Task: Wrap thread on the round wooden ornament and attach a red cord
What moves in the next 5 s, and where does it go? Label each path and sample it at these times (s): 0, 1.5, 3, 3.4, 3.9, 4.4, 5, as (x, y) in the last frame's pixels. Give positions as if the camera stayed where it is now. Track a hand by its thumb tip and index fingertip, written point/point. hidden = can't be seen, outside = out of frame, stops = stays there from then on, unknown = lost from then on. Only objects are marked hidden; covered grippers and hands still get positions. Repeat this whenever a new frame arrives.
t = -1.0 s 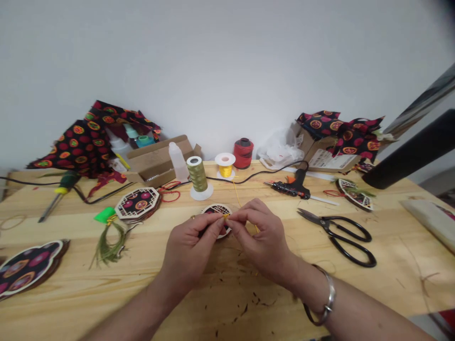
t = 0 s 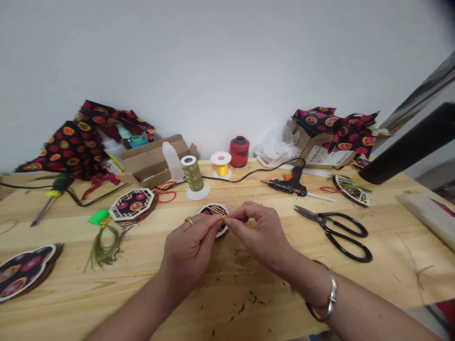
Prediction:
right hand: (230, 220)/(226, 223) (230, 221)/(224, 222) (234, 228)/(223, 221) (230, 226)/(222, 221) (229, 226)/(223, 221) (232, 221)/(225, 222) (231, 218)/(225, 221)

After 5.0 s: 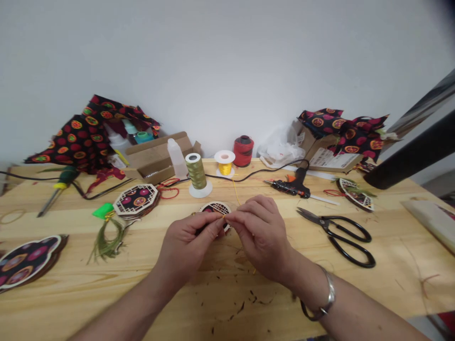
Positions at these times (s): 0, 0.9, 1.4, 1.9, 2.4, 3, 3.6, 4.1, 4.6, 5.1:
left hand: (224, 222)/(230, 221) (223, 225)/(231, 224) (220, 226)/(228, 223) (223, 219)/(228, 219) (225, 220)/(227, 229) (227, 221)/(229, 231) (228, 220)/(228, 232) (227, 221)/(227, 233) (227, 221)/(229, 233) (228, 221)/(231, 228)
right hand: (234, 217)/(228, 220) (234, 216)/(231, 219) (233, 219)/(230, 223) (238, 212)/(228, 205) (233, 216)/(226, 218) (236, 214)/(232, 221) (240, 210)/(236, 217) (233, 215)/(225, 217) (235, 215)/(228, 218) (237, 213)/(231, 218)

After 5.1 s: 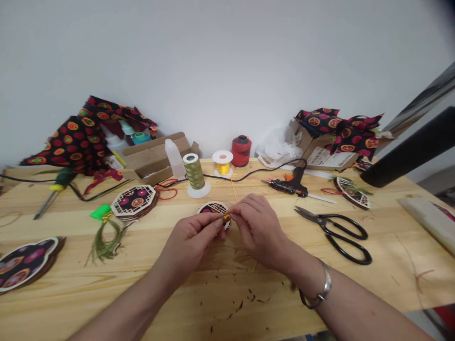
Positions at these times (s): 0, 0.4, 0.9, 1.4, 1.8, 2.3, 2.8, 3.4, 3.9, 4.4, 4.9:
green thread tassel with yellow cord loop: (225, 219) (227, 220) (227, 218) (224, 220) (227, 221) (226, 222) (228, 222) (228, 219) (228, 220) (233, 214) (270, 175)
left hand: (226, 220)/(229, 228) (228, 223)/(228, 237) (228, 221)/(233, 223) (227, 220)/(232, 226) (229, 224)/(232, 234) (226, 217)/(225, 236) (229, 224)/(228, 238) (228, 222)/(231, 234) (227, 225)/(231, 233) (230, 224)/(232, 238) (215, 213)/(219, 211)
right hand: (235, 213)/(229, 218) (237, 213)/(232, 217) (234, 217)/(229, 222) (239, 204)/(231, 210) (231, 217)/(229, 224) (232, 215)/(232, 222) (232, 215)/(233, 223) (235, 207)/(232, 219) (225, 221)/(226, 225) (238, 205)/(239, 211) (275, 171)/(272, 174)

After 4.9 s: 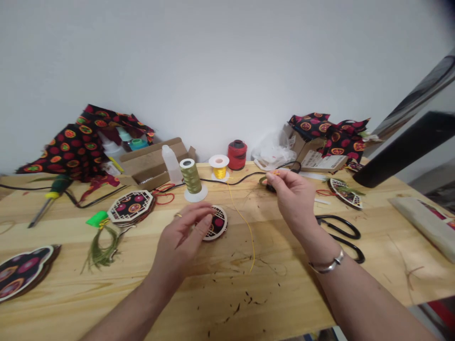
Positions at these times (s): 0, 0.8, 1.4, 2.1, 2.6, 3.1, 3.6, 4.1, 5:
green thread tassel with yellow cord loop: (264, 179) (227, 223) (219, 222) (192, 212) (179, 209) (164, 195) (169, 196) (184, 202) (192, 211)
green thread spool with white base: (192, 179) (192, 179) (192, 179) (192, 179) (192, 179) (192, 179) (192, 179) (187, 184) (225, 170)
left hand: (211, 217)/(215, 215) (224, 226)/(230, 235) (221, 225)/(225, 226) (187, 198)/(190, 200) (178, 197)/(179, 194) (169, 193)/(177, 196) (172, 195)/(183, 205) (186, 201)/(196, 216) (193, 205)/(203, 215)
right hand: (269, 174)/(266, 178) (225, 222)/(223, 225) (228, 221)/(216, 210) (222, 227)/(218, 225) (239, 195)/(237, 204) (256, 91)/(255, 104) (288, 170)/(263, 170) (175, 181)/(166, 158) (195, 171)/(188, 164)

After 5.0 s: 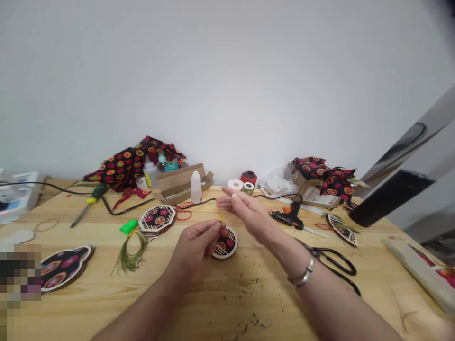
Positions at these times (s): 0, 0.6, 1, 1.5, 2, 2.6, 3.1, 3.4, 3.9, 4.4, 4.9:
green thread tassel with yellow cord loop: (220, 227) (229, 220) (234, 225) (218, 218) (215, 216) (222, 217) (227, 223) (229, 224) (225, 220) (225, 220) (237, 227)
left hand: (223, 223)/(227, 232) (232, 218)/(235, 226) (238, 225)/(239, 237) (221, 214)/(225, 220) (218, 211)/(221, 217) (225, 217)/(228, 216) (228, 221)/(231, 222) (230, 225)/(234, 225) (229, 219)/(230, 217) (228, 220)/(230, 225) (240, 231)/(243, 242)
right hand: (230, 197)/(220, 189) (242, 231)/(242, 243) (240, 223)/(236, 223) (241, 242)/(238, 244) (289, 232)/(281, 246) (232, 220)/(230, 224) (228, 227)/(223, 230) (231, 230)/(224, 232) (238, 228)/(236, 231) (248, 223)/(242, 230) (237, 227)/(241, 232)

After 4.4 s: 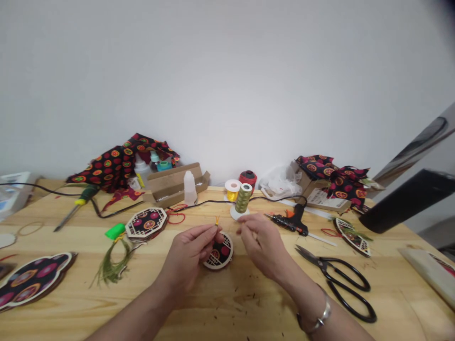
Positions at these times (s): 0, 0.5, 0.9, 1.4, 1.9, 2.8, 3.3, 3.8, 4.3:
green thread tassel with yellow cord loop: (217, 226) (229, 235) (231, 236) (220, 232) (222, 233) (226, 235) (226, 235) (233, 242) (235, 244)
left hand: (220, 227)/(222, 233) (233, 241)/(236, 253) (232, 242)/(232, 259) (221, 234)/(223, 244) (233, 255)/(232, 270) (226, 236)/(226, 249) (227, 237)/(227, 250) (233, 243)/(235, 257) (233, 244)/(235, 262)
right hand: (243, 231)/(235, 239) (228, 237)/(233, 242) (229, 232)/(227, 239) (227, 249)/(219, 255) (235, 264)/(232, 270) (233, 249)/(229, 263) (229, 254)/(237, 275) (233, 244)/(231, 245) (237, 243)/(237, 252)

